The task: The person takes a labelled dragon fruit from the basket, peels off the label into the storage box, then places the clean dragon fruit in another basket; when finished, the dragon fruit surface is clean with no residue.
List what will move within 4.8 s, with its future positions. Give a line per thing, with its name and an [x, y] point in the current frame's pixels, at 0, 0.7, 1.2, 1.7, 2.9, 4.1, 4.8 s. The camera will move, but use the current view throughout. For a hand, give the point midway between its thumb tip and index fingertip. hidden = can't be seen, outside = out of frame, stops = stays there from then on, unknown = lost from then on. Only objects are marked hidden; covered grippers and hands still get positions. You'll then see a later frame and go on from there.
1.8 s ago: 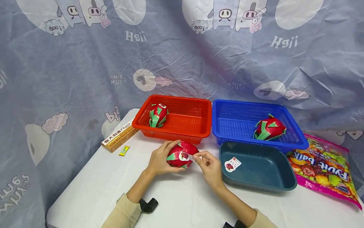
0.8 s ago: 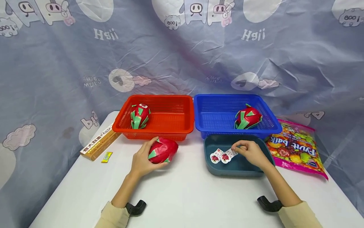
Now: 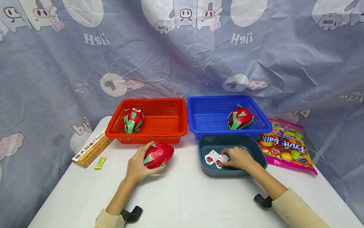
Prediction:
red dragon fruit: [158, 155] [158, 156] [157, 156] [157, 155] [161, 131] [216, 110] [213, 117]
left hand: [161, 155] [161, 155] [161, 155] [161, 155] [162, 130] [220, 107] [215, 114]
right hand: [224, 161] [225, 161] [224, 161] [225, 160] [266, 121] unknown

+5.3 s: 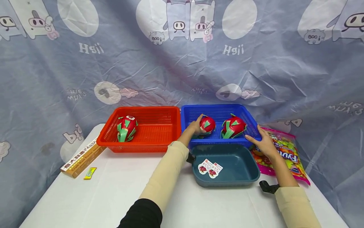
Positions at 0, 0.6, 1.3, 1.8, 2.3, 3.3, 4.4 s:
red dragon fruit: [206, 125] [214, 124] [211, 124] stops
left hand: [208, 123] [215, 124] [193, 116] [116, 126] [115, 136] stops

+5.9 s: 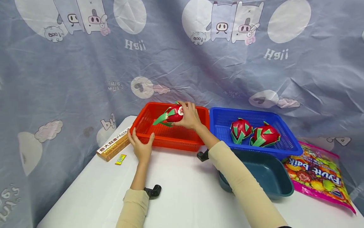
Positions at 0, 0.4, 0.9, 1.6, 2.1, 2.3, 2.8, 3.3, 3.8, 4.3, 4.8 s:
red dragon fruit: [173, 115] [187, 130] [182, 167] [185, 170] [180, 166] [181, 165] [183, 164] [183, 164] [183, 160] [188, 158] [190, 159]
white fruit label sticker: [181, 111] [197, 128] [192, 166] [195, 171] [189, 166] [189, 165] [190, 166] [189, 165] [190, 161] [194, 160] [197, 163]
left hand: [147, 131] [148, 130] [149, 130] [148, 130] [137, 123] [166, 138] [188, 164] [188, 164] [189, 161] [192, 158] [195, 160]
right hand: [178, 113] [191, 128] [188, 164] [194, 171] [190, 167] [191, 166] [192, 168] [194, 166] [199, 160] [206, 157] [211, 156]

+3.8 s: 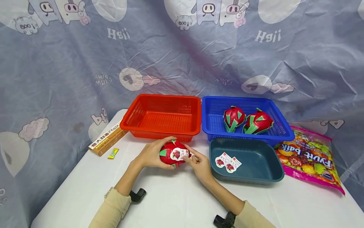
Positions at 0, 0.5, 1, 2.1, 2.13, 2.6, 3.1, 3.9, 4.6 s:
red dragon fruit: [173, 153] [176, 151] [178, 152] [177, 150] [177, 150] [179, 149] [177, 144] [166, 138] [166, 139]
white fruit label sticker: [180, 154] [183, 152] [185, 155] [183, 152] [183, 152] [185, 151] [211, 156] [244, 162] [244, 164]
left hand: [179, 153] [180, 151] [183, 152] [181, 150] [181, 150] [183, 148] [179, 143] [170, 137] [170, 138]
right hand: [188, 153] [194, 149] stops

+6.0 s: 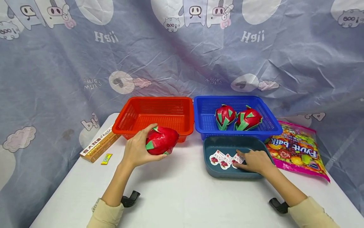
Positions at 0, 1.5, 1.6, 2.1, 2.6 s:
red dragon fruit: [162, 141] [160, 139] [161, 139] [185, 119] [239, 103]
left hand: [165, 140] [162, 137] [163, 137] [189, 118] [241, 100]
right hand: [240, 159] [263, 123] [271, 116] [274, 124] [275, 124]

